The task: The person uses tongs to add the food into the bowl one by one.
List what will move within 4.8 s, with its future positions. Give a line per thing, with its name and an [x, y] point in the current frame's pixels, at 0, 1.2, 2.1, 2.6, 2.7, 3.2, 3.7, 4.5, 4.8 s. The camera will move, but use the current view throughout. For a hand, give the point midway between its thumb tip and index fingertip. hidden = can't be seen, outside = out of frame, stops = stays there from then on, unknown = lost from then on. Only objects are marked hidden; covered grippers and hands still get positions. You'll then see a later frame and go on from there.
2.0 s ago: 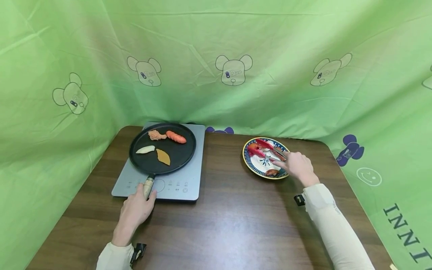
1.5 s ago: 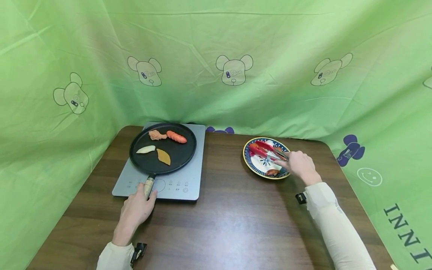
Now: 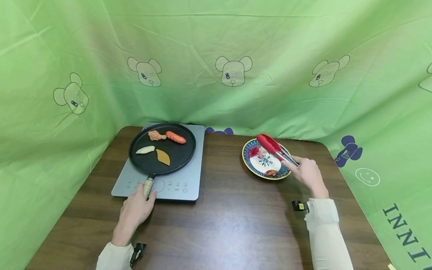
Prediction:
red-tipped metal tongs: [279, 151] [262, 150] [238, 147] [226, 149] [224, 149] [207, 152] [193, 150] [184, 147] [182, 146]
reddish-brown chicken wing: [264, 141] [248, 136] [224, 136] [212, 137] [209, 137] [193, 143] [177, 142] [169, 142] [166, 141]
right hand: [292, 160] [272, 158] [247, 159] [236, 160] [234, 160] [219, 164] [205, 158] [196, 156] [193, 153]

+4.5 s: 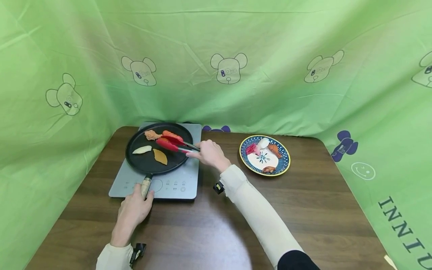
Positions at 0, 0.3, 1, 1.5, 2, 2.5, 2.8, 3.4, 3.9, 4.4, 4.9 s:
red-tipped metal tongs: [181, 146] [179, 145] [176, 144] [178, 143] [196, 139] [225, 140] [241, 142] [262, 150] [267, 153] stops
right hand: [193, 154] [190, 152] [186, 150] [190, 150] [210, 147] [242, 151] [254, 152] [271, 154] [281, 157] [283, 160] [283, 155]

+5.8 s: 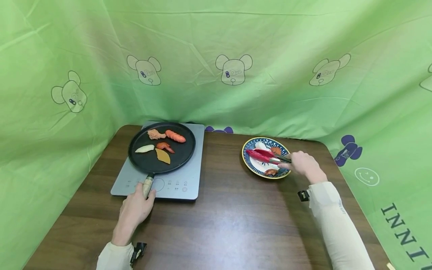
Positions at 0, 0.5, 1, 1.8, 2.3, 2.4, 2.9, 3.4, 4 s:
red-tipped metal tongs: [272, 157] [275, 155] [277, 156] [260, 153] [250, 153] [248, 153] [240, 152] [230, 151] [218, 151]
dark red meat piece: [254, 153] [256, 145] [257, 139] [241, 136] [230, 137] [228, 137] [218, 135] [209, 135] [195, 137]
right hand: [287, 163] [290, 162] [289, 164] [272, 162] [262, 162] [260, 162] [249, 162] [241, 161] [229, 161]

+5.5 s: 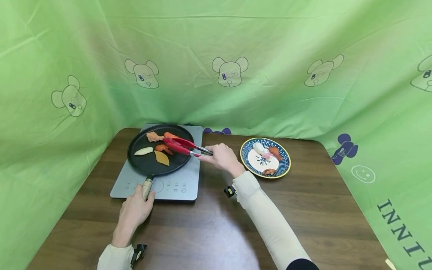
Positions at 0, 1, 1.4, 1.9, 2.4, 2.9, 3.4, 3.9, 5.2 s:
red-tipped metal tongs: [191, 149] [185, 146] [184, 146] [190, 145] [217, 142] [259, 146] [271, 151] [274, 156] [272, 158]
right hand: [205, 155] [197, 153] [195, 155] [200, 150] [231, 154] [270, 154] [284, 158] [286, 163] [282, 166]

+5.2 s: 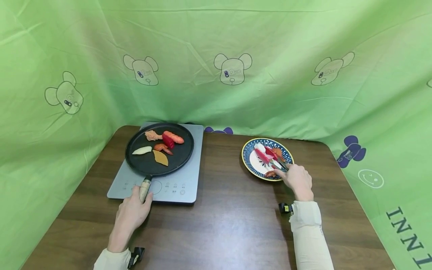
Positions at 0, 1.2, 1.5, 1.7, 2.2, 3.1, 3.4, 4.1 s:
red-tipped metal tongs: [275, 160] [276, 161] [277, 158] [277, 156] [272, 153] [262, 154] [259, 155] [251, 156]
white and pink squid: [262, 151] [261, 150] [261, 145] [260, 141] [254, 137] [243, 138] [239, 138] [231, 141]
right hand: [286, 169] [288, 168] [290, 166] [290, 164] [287, 163] [275, 164] [274, 163] [266, 166]

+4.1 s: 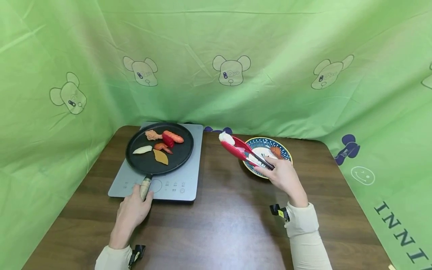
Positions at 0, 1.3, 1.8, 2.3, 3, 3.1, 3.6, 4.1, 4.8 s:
red-tipped metal tongs: [249, 154] [217, 160] [205, 160] [195, 161] [183, 163] [181, 163] [173, 165] [171, 162] [167, 160]
white and pink squid: [229, 140] [196, 149] [185, 149] [173, 154] [161, 156] [160, 156] [152, 160] [150, 158] [148, 155]
right hand: [263, 164] [230, 170] [219, 169] [208, 170] [196, 170] [194, 171] [185, 171] [183, 168] [179, 164]

